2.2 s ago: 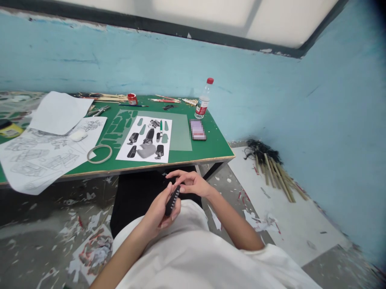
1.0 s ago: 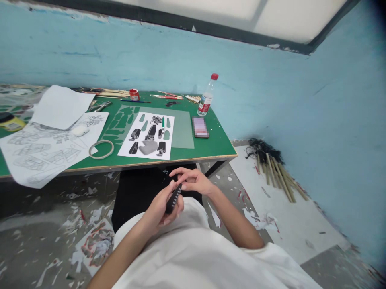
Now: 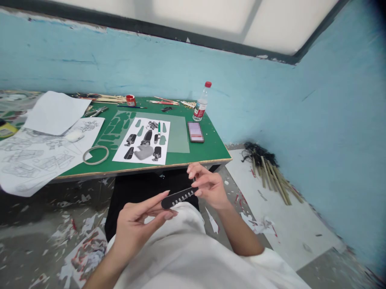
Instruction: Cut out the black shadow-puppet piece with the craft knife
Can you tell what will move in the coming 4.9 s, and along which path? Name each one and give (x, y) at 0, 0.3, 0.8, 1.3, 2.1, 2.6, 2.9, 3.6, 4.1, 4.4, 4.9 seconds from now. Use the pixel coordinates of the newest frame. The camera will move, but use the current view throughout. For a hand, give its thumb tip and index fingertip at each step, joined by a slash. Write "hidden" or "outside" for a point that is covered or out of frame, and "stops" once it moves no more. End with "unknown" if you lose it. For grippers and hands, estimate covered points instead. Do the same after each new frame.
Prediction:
black shadow-puppet piece with white stitch marks: (179, 197) (177, 199) (176, 202) (175, 209) (174, 210) (174, 207) (174, 207) (172, 205) (172, 204) (172, 207) (171, 209)
left hand: (170, 210)/(168, 191) (166, 206)/(166, 192) (168, 213)/(165, 195) (170, 218)/(165, 203) (165, 218)/(164, 202) (162, 215)/(166, 202) (162, 214)/(167, 202) (160, 216)/(160, 200) (161, 214)/(155, 196) (161, 215)/(155, 200) (159, 219)/(153, 204)
right hand: (193, 195)/(194, 186) (193, 196)/(191, 189) (192, 201)/(191, 191) (192, 208)/(190, 199) (190, 207)/(188, 198) (191, 207)/(187, 198) (189, 207)/(186, 198) (188, 206)/(188, 193) (190, 208)/(190, 197) (189, 211)/(189, 198) (189, 213)/(193, 194)

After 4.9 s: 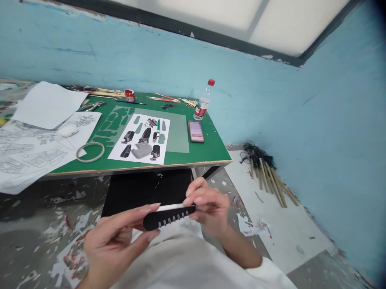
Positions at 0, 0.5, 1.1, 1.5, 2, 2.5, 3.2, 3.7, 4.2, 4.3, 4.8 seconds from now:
black shadow-puppet piece with white stitch marks: (168, 217) (168, 224) (169, 228) (169, 228) (173, 221) (173, 215) (169, 209) (167, 206) stops
left hand: (155, 225)/(149, 210) (153, 231)/(149, 221) (148, 237)/(149, 241) (146, 241)/(150, 243) (155, 234)/(157, 234) (158, 227)/(153, 206) (162, 212)/(174, 224) (160, 207)/(169, 220) (166, 208)/(173, 219) (167, 205)/(172, 223) (154, 200)/(175, 221)
right hand: (188, 222)/(194, 202) (190, 224)/(194, 207) (191, 231)/(197, 213) (196, 233)/(194, 208) (182, 216)/(191, 232) (183, 210)/(190, 228) (172, 208)/(182, 219) (174, 199)/(186, 215) (173, 200)/(184, 215) (172, 201)/(182, 217) (175, 198)/(184, 218)

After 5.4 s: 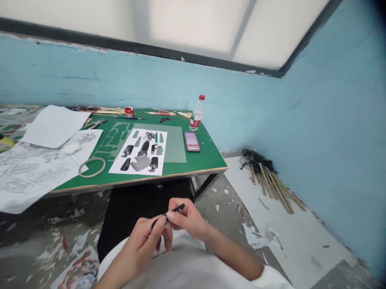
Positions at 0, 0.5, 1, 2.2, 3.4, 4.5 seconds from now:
left hand: (165, 219)/(169, 247) (163, 222)/(167, 253) (131, 207)/(152, 245) (156, 218)/(153, 249) (153, 216)/(154, 241) (143, 218)/(152, 240)
right hand: (166, 215)/(173, 220) (168, 223)/(181, 229) (180, 208)/(189, 221) (171, 216)/(183, 229) (176, 212)/(186, 228) (178, 211)/(187, 227)

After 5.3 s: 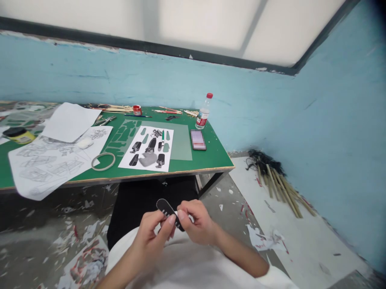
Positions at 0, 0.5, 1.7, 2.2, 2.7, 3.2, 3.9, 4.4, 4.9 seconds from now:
black shadow-puppet piece with white stitch marks: (171, 214) (166, 220) (170, 212) (157, 190) (158, 184) (179, 162) (182, 165) (183, 171) (181, 173)
green craft knife: (163, 135) (163, 135) (163, 135) (163, 135) hidden hidden (192, 151) (195, 161) (187, 164)
left hand: (171, 215)/(169, 235) (168, 216)/(164, 239) (166, 205)/(162, 227) (150, 189)/(149, 201) (150, 183)/(152, 190) (177, 162)/(173, 168) (192, 181)/(188, 168) (180, 185)/(184, 172) (179, 186)/(184, 173)
right hand: (176, 213)/(185, 224) (185, 195)/(177, 198) (174, 221)/(185, 229) (148, 286)/(150, 264) (140, 141)/(149, 140) (160, 145)/(161, 141) (194, 151)/(194, 155) (200, 159)/(195, 159) (195, 162)/(185, 158)

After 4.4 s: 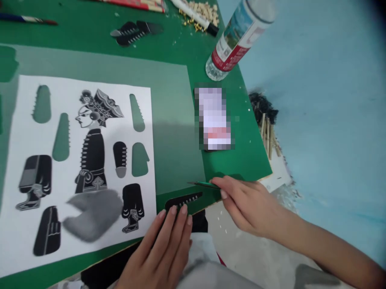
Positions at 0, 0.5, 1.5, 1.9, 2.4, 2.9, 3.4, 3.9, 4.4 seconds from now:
green craft knife: (208, 185) (192, 196) (188, 197) stops
left hand: (183, 243)/(189, 221) (181, 242)/(187, 216) (174, 245)/(186, 214) (176, 243)/(186, 215) stops
right hand: (223, 191)/(210, 183) (213, 198)/(189, 187) (214, 191)/(185, 188) (215, 191)/(184, 189) (214, 192)/(185, 188) (214, 191)/(184, 187) (210, 194)/(185, 188) stops

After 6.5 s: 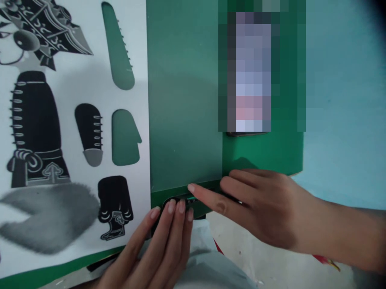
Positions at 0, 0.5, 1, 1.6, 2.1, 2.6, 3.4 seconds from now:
green craft knife: (192, 198) (200, 196) (209, 194) (223, 191) (208, 202) (197, 198) (197, 199)
left hand: (175, 252)/(188, 217) (177, 252)/(191, 214) (180, 253)/(193, 215) (179, 253)/(189, 216) (182, 256)/(191, 216) (184, 257)/(189, 217) (177, 250)/(188, 216)
right hand: (224, 195)/(192, 184) (224, 201)/(192, 188) (236, 184)/(218, 181) (238, 180)/(220, 165) (224, 197)/(212, 186) (232, 191)/(213, 194) (241, 200)/(213, 198)

